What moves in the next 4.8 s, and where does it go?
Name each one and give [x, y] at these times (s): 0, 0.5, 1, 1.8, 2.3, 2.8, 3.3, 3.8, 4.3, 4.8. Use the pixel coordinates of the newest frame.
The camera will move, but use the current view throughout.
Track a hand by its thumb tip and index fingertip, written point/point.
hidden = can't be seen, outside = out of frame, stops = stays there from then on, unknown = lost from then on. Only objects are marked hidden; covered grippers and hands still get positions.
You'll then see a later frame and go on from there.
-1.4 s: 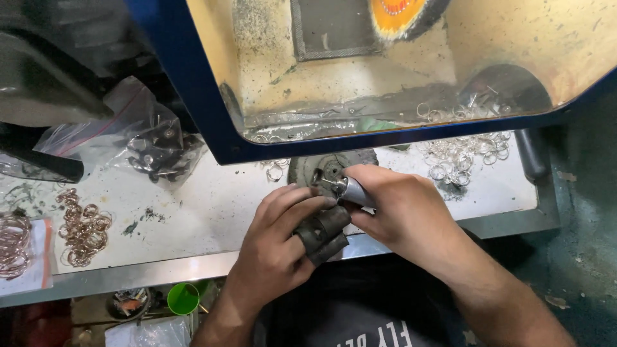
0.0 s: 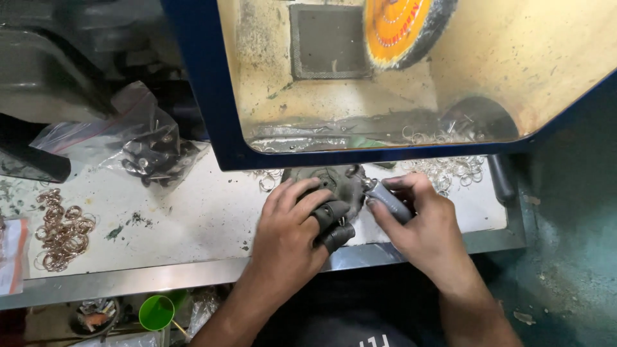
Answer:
grey rotary tool handpiece: [389, 200] [398, 172] [397, 171] [383, 217] stops
right hand: [374, 206]/[390, 183] [385, 172]/[413, 174] [384, 170]/[411, 165] [369, 227]/[379, 203] [362, 227]/[375, 208] stops

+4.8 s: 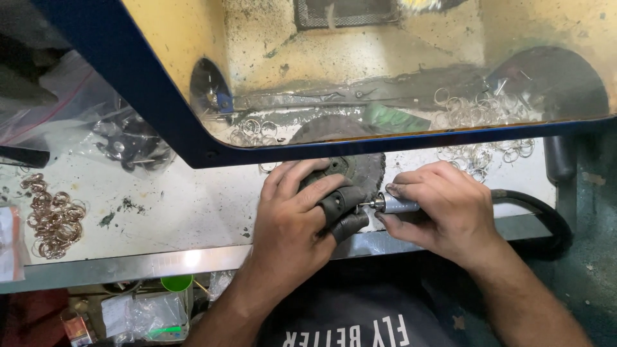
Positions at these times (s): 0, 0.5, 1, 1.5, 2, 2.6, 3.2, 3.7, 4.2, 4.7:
grey rotary tool handpiece: [400, 203] [402, 204] [399, 205] [401, 205] [399, 205] [399, 204] [399, 205] [449, 190] stops
left hand: [360, 218]/[350, 199] [360, 218]/[356, 198] [353, 216]/[357, 196] [364, 219]/[358, 196] [338, 214]/[351, 198] [346, 215]/[342, 205] [331, 223]/[339, 211] [367, 225]/[340, 210] [338, 227]/[345, 218] [338, 225]/[340, 207]
right hand: [380, 212]/[394, 191] [383, 214]/[396, 191] [382, 213]/[396, 194] [382, 213]/[399, 194] [380, 212]/[395, 192] [380, 214]/[395, 192] [379, 214]/[394, 192] [427, 192]/[456, 178] stops

